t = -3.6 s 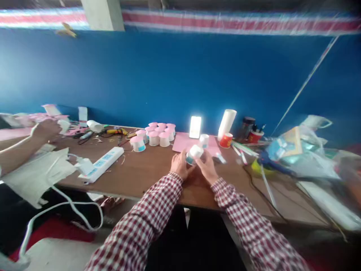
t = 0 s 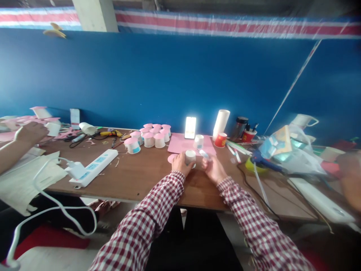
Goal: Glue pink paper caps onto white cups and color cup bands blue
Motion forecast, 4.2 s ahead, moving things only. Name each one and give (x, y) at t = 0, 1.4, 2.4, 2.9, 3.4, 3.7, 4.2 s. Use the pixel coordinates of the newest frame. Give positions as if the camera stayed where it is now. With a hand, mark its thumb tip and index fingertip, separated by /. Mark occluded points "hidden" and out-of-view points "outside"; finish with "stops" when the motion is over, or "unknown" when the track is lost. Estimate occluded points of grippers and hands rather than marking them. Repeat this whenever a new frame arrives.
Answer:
white paper cup with blue band: (190, 158) (194, 164) stops
left hand: (194, 162)/(188, 153) (199, 170)/(192, 156) stops
right hand: (207, 154)/(207, 159) (208, 153)/(207, 151) (203, 156)/(204, 153) (202, 156)/(202, 152) (203, 157)/(202, 152) (207, 154)/(207, 154) (205, 154)/(208, 156)

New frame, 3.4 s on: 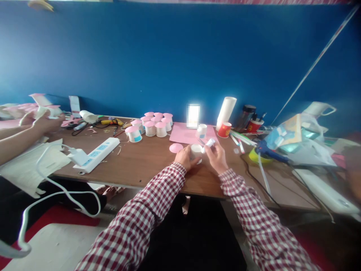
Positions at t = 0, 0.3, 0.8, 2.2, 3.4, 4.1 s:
right hand: (205, 146)/(205, 140) (209, 143)/(210, 143) (208, 143)/(211, 145) (210, 143)/(214, 145) (209, 145)/(212, 149) (208, 146)/(211, 148)

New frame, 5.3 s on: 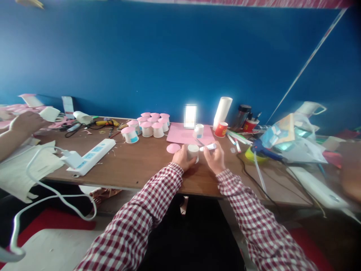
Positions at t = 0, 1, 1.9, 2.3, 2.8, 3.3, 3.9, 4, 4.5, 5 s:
small white glue tube: (209, 148) (208, 148) (209, 145) (208, 145) (208, 146) (207, 146) (209, 148) (210, 150) (206, 153) (204, 153)
right hand: (205, 148)/(207, 146) (205, 148)/(206, 148) (207, 143)/(208, 144) (205, 145)/(207, 146) (206, 145)/(208, 147) (205, 145)/(207, 148) (206, 149)/(207, 147) (207, 151)/(208, 147) (204, 155)/(204, 150) (202, 156)/(202, 151)

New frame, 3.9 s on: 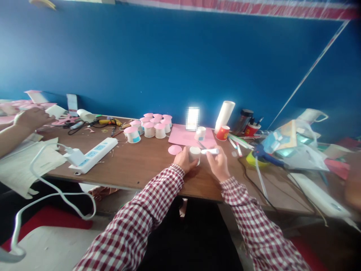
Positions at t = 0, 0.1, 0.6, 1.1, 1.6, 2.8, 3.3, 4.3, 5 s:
small white glue tube: (211, 151) (212, 153) (208, 155) (206, 156) (206, 157) (213, 153) stops
right hand: (208, 152)/(209, 149) (209, 153)/(210, 150) (206, 157)/(206, 153) (204, 158)/(204, 153) (204, 160)/(203, 154) (210, 154)/(212, 151) (209, 156)/(209, 152) stops

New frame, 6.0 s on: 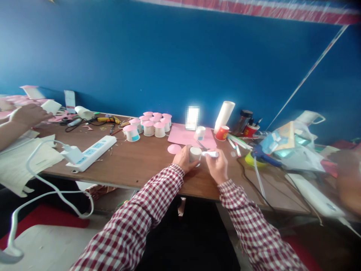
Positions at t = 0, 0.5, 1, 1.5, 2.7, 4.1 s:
small white glue tube: (211, 154) (211, 153) (211, 153) (211, 153) (219, 149) (221, 153)
left hand: (199, 162)/(193, 147) (199, 159)/(196, 149) (197, 160)/(200, 151) stops
right hand: (208, 154)/(209, 152) (208, 154)/(210, 152) (208, 154)/(209, 152) (208, 154)/(210, 152) (221, 148)/(224, 150) (197, 160)/(196, 148)

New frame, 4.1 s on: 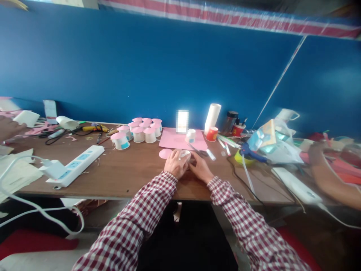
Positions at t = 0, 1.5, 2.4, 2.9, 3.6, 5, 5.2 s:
round pink paper cap: (165, 154) (165, 154) (165, 154) (165, 154) (165, 154) (161, 152) (159, 148)
left hand: (186, 161)/(191, 154) (187, 161)/(190, 156) (181, 154)/(178, 156) (178, 154)/(179, 152) (155, 145)/(157, 156) (162, 152)/(157, 143) (162, 147)/(158, 142)
right hand: (188, 163)/(186, 151) (188, 162)/(187, 150) (187, 162)/(188, 150) (185, 163)/(190, 151) (196, 154)/(197, 150) (194, 155)/(196, 151) (198, 153)/(201, 147)

